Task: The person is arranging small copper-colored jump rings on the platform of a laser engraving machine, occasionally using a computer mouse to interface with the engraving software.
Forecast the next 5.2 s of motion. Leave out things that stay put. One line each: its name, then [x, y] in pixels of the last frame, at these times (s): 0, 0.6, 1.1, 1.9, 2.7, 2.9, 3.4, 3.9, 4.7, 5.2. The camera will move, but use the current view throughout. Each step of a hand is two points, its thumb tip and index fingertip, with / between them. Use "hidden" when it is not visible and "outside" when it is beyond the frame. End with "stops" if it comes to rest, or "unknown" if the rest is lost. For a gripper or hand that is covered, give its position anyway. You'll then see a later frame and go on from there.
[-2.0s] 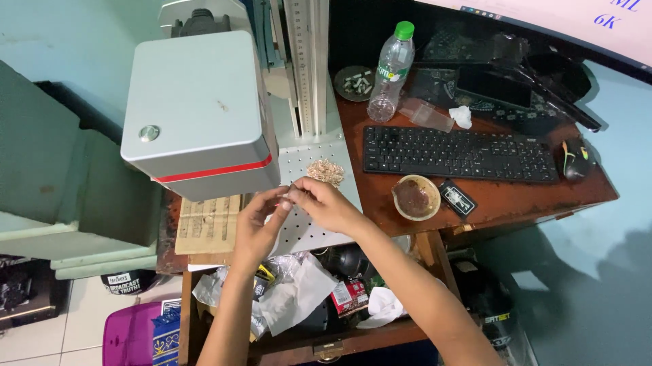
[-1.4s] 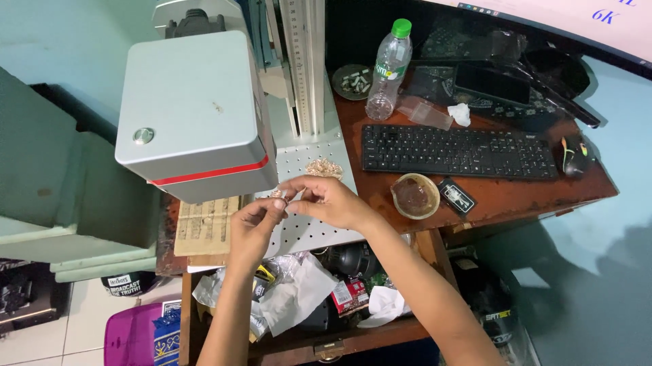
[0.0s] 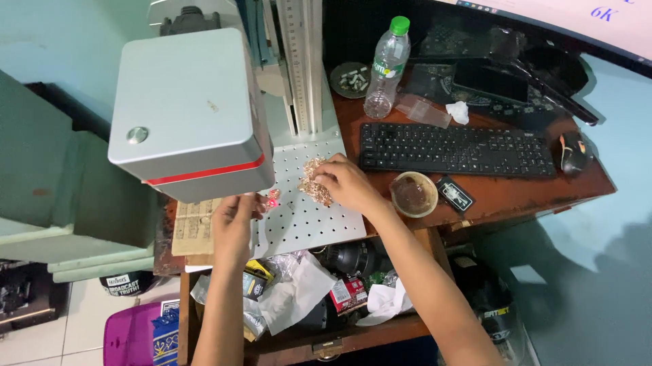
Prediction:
small bunch of copper jewelry pieces: [270, 198] [264, 207] [274, 213] [294, 224] stops
small copper jewelry piece: hidden hidden hidden [294, 199] [290, 208] [294, 218] [295, 223] [308, 187] hidden hidden
left hand: [251, 193]/[260, 197] [230, 187]/[243, 196] [233, 187]/[244, 195] [293, 210]/[292, 193] [285, 212]/[285, 217] [294, 226]/[292, 228] [294, 234]/[294, 233] [276, 200]/[279, 201] [264, 194]/[270, 198] [268, 196]/[273, 197]
right hand: [318, 180]/[317, 175] [269, 209]/[268, 208] [284, 225]/[281, 229] [301, 200]/[298, 184] [295, 204]/[291, 201] [295, 206]/[291, 209] [296, 210]/[292, 215] [313, 181]/[308, 180] [299, 226]/[300, 219] [296, 219]/[294, 215]

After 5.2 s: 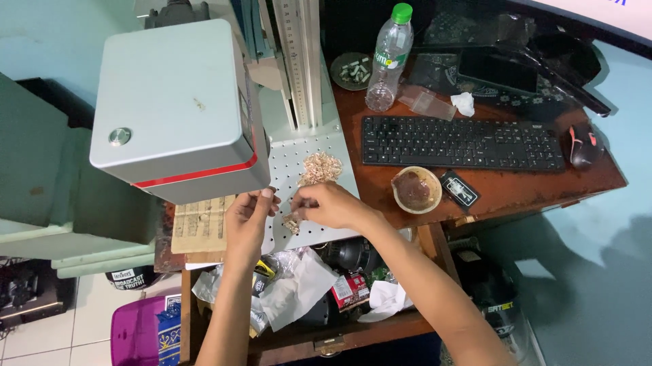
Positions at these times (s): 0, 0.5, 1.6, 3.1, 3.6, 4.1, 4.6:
small copper jewelry piece: hidden [295, 200] [285, 204] [311, 263] [298, 295] [301, 294] [306, 297]
left hand: [268, 192]/[273, 193] [296, 209]/[294, 195] [278, 200]/[284, 203] [301, 267]/[304, 257] [289, 297]/[297, 283] [291, 299]/[300, 284] [297, 302]/[304, 287]
right hand: [296, 215]/[294, 211] [299, 199]/[297, 192] [289, 195]/[289, 196] [330, 278]/[332, 262] [365, 292]/[354, 285] [367, 317]/[351, 298] [363, 326]/[348, 303]

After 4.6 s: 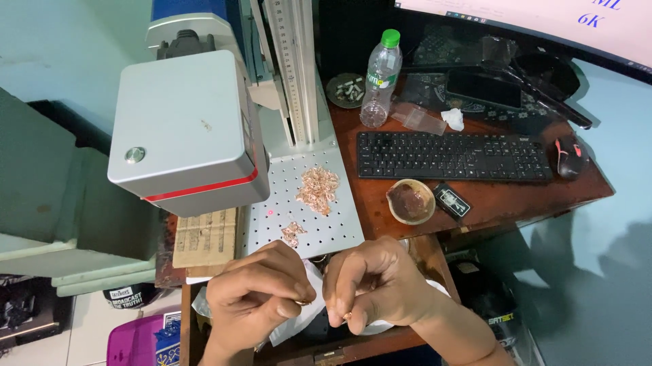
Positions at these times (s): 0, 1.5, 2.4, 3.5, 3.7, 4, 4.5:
small copper jewelry piece: [304, 302] [321, 310] [321, 307] [318, 288] stops
left hand: [295, 306]/[302, 293] [310, 315]/[315, 304] [312, 313]/[313, 301] [307, 287]/[307, 290] [308, 287]/[305, 290] [309, 289]/[309, 290] [313, 293]/[316, 296]
right hand: [357, 328]/[344, 308] [334, 319]/[336, 297] [327, 320]/[338, 299] [321, 302]/[329, 288] [318, 299]/[327, 285] [321, 297]/[325, 282] [323, 296]/[326, 284]

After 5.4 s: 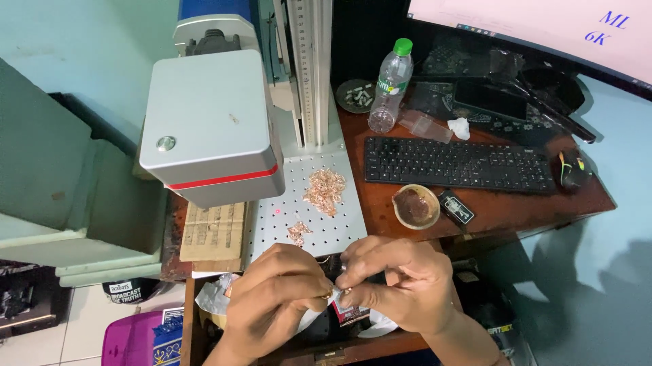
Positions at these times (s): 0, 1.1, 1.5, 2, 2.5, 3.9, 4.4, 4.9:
small copper jewelry piece: [325, 296] [337, 280] [313, 267] [325, 271] [315, 265] [323, 266] [324, 272] [322, 275]
left hand: [315, 297]/[326, 291] [333, 293]/[332, 281] [308, 276]/[308, 268] [316, 282]/[319, 273] [308, 271]/[311, 263] [306, 267]/[317, 270] [293, 264]/[316, 274] [297, 267]/[318, 275]
right hand: [343, 305]/[355, 272] [335, 296]/[346, 261] [326, 275]/[318, 270] [325, 276]/[321, 275] [341, 259]/[336, 274] [336, 275]/[333, 277] [338, 280]/[333, 271] [335, 284]/[332, 273]

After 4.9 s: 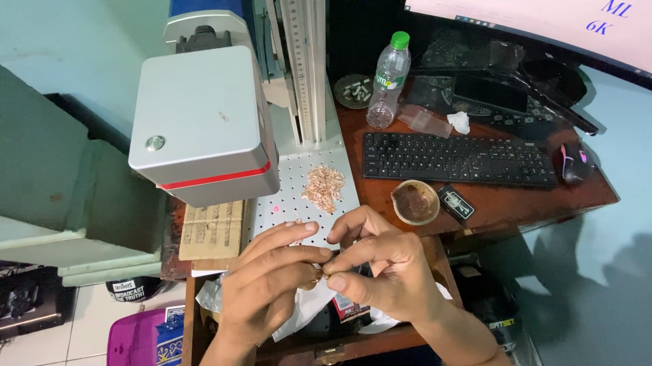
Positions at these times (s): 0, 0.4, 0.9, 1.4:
left hand: [294, 265]/[315, 272] [310, 275]/[317, 277] [299, 271]/[316, 280] [298, 270]/[315, 279]

